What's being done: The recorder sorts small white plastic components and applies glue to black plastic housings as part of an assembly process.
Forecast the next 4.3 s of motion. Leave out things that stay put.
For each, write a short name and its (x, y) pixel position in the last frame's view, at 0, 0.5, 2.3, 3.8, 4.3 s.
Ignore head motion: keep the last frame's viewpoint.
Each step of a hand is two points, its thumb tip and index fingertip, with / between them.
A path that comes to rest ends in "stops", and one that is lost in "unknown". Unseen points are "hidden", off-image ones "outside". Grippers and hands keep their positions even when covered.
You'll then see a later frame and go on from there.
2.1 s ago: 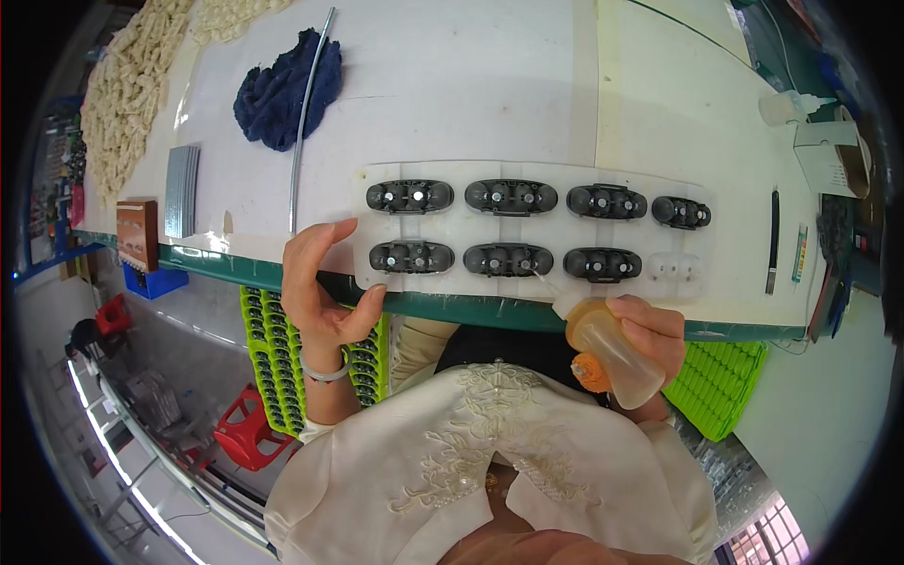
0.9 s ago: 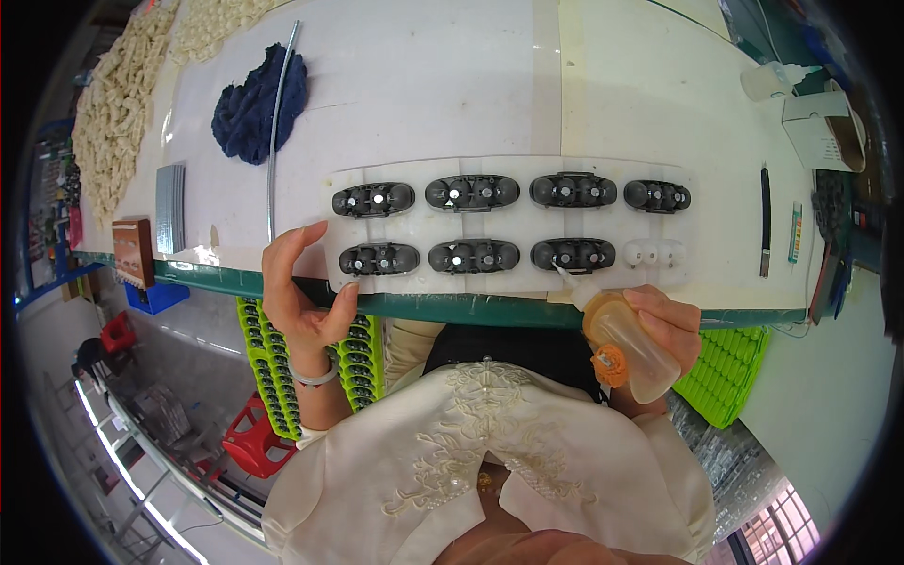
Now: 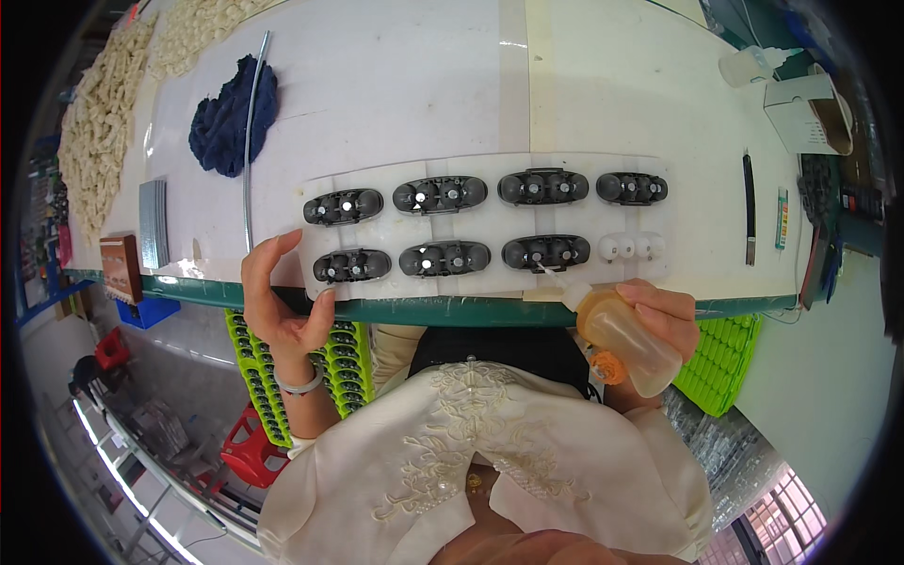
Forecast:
amber glue squeeze bottle: (624, 336) (652, 336) (615, 327) (818, 195) (775, 184)
right hand: (592, 338)/(639, 308) (601, 330)/(659, 308) (628, 332)/(620, 340) (814, 196)/(822, 176) (769, 189)/(785, 172)

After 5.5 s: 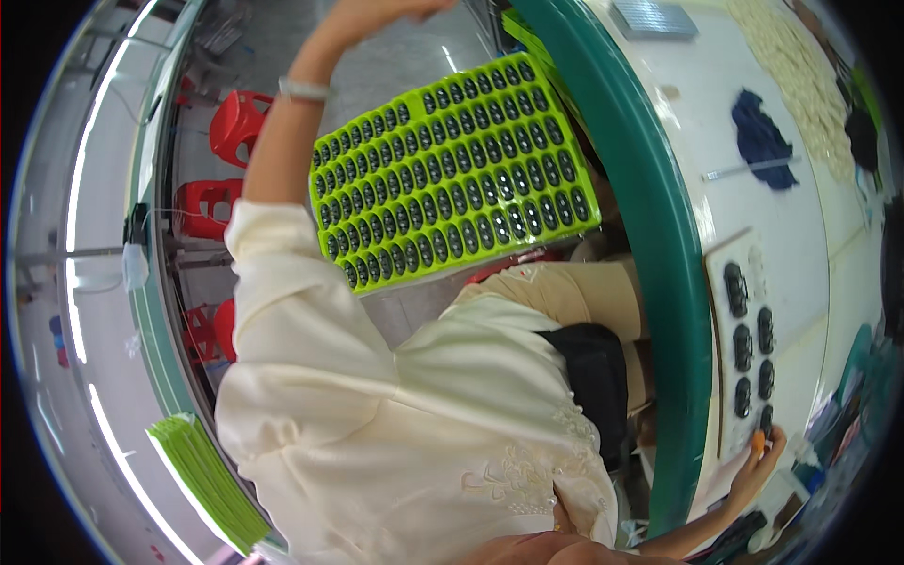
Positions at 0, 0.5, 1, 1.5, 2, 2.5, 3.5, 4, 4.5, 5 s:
left hand: (458, 14)/(453, 6) (428, 114)/(410, 113) (412, 110)/(390, 105) (478, 21)/(469, 7) (727, 310)/(740, 318) (650, 447)/(653, 420) (641, 437)/(661, 406) (642, 461)/(671, 422) (656, 450)/(669, 447) (657, 456)/(667, 450)
right hand: (763, 443)/(774, 433) (765, 458)/(776, 451) (749, 443)/(764, 438) (748, 429)/(765, 418) outside (655, 449)/(659, 440) (683, 468)/(687, 470) (661, 521)/(662, 514) (649, 487)/(645, 498) (631, 490)/(632, 486)

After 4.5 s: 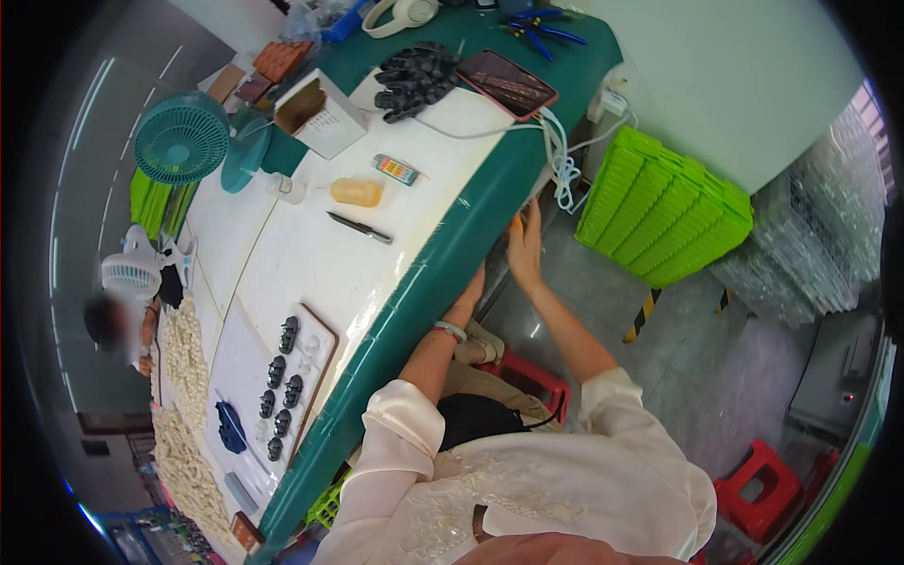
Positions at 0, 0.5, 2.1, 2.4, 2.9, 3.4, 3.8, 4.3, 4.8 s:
white translucent foam sheet: hidden (524, 244) (557, 277) (613, 303) (628, 287) (604, 279) (413, 290) (289, 563) (409, 564)
left hand: (476, 255)/(465, 239) (484, 240)/(474, 230) (482, 232)/(469, 228) (510, 237)/(500, 246) (572, 288)/(602, 283) (535, 321)/(587, 294) (244, 369)/(299, 359) outside outside
right hand: (508, 220)/(527, 197) (537, 219)/(536, 216) (601, 338)/(583, 330) (653, 368)/(631, 354) (694, 341)/(668, 328) (731, 303)/(687, 287) (643, 249)/(649, 205) (291, 475)/(262, 482) (337, 497)/(326, 503)

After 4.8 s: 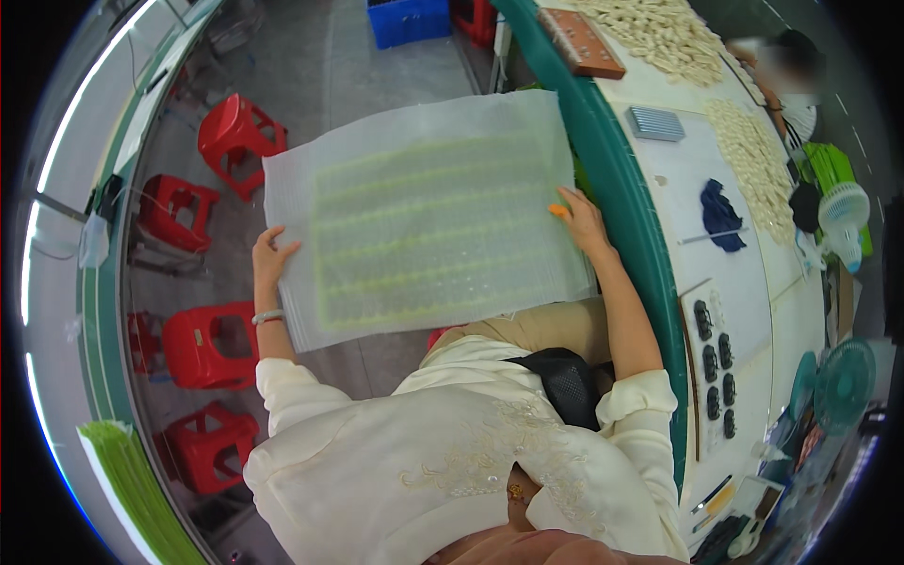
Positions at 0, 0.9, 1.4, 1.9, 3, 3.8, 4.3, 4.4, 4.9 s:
white translucent foam sheet: (427, 219) (445, 226) stops
black oval plastic housing: (703, 319) (703, 319) (703, 319) (699, 322) (476, 183) (510, 170) stops
black oval plastic housing: (713, 403) (713, 403) (713, 403) (710, 400) (532, 216) (540, 232) (524, 190) (527, 184) (528, 177)
left hand: (295, 245)/(279, 231) (316, 241)/(305, 229) (424, 177)/(411, 149) (685, 320)/(705, 310) (475, 191)/(470, 193) (521, 179)/(499, 160) (508, 195)/(492, 179) (506, 195)/(492, 177) (515, 188)/(496, 157)
right hand: (560, 211)/(561, 187) (555, 211)/(563, 201) (519, 221)/(545, 210) (700, 384)/(718, 372) (534, 231)/(539, 222) (539, 242)/(549, 237) (529, 202)/(534, 200) (530, 197)/(535, 195) (526, 188)/(535, 184)

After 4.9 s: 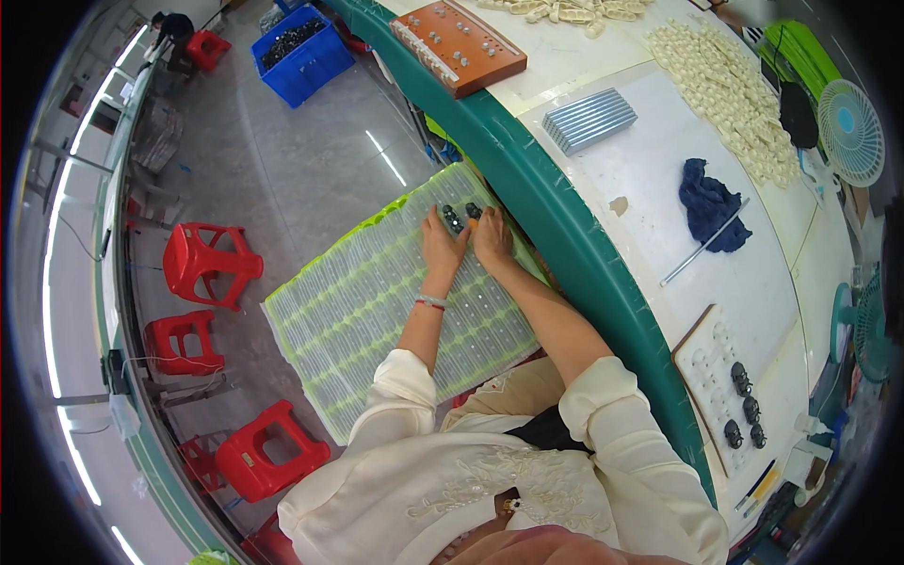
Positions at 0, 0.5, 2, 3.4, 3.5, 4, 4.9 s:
black oval plastic housing: (740, 379) (740, 379) (733, 322) (414, 255) stops
black oval plastic housing: (452, 218) (443, 219) (435, 235) stops
black oval plastic housing: (733, 434) (733, 434) (688, 471) hidden hidden (456, 225) (456, 225)
left hand: (464, 233)/(430, 209) (456, 236)/(434, 209) (700, 346)/(711, 315) (431, 265)/(399, 253) (431, 265)/(400, 253) (425, 268)/(397, 253) (730, 373)/(747, 348)
right hand: (475, 226)/(484, 217) (467, 225)/(481, 218) (663, 461)/(686, 440) (451, 227)/(469, 223) (455, 228)/(472, 226) (481, 254)/(494, 247) (587, 460)/(595, 434)

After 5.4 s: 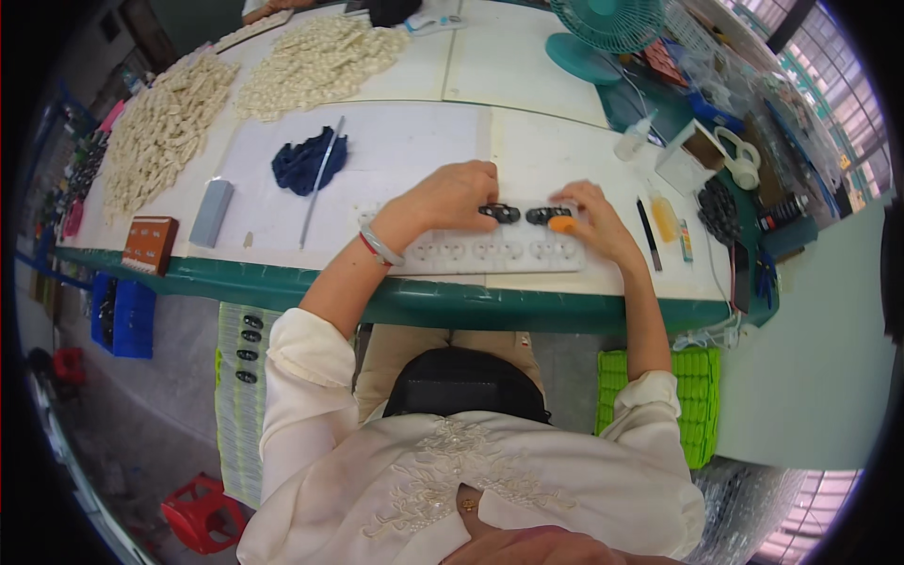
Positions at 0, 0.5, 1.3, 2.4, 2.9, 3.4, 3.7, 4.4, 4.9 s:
black oval plastic housing: (499, 213) (452, 230) (266, 418) (250, 415) stops
black oval plastic housing: (548, 216) (553, 220) (297, 378) (249, 396) stops
left hand: (488, 221)/(482, 207) (445, 250)/(437, 227) (277, 420)/(279, 419) (266, 414)/(258, 424) (316, 388)/(316, 386) (346, 379)/(347, 393) (348, 384)/(342, 385) (349, 381)/(345, 379) (356, 381)/(352, 380)
right hand: (566, 228)/(560, 204) (568, 235)/(557, 213) (315, 379)/(300, 366) (278, 399)/(269, 382) (331, 286)/(332, 275) (335, 282)/(338, 273) (333, 289)/(339, 284) (328, 298)/(340, 297) (338, 307)/(346, 292)

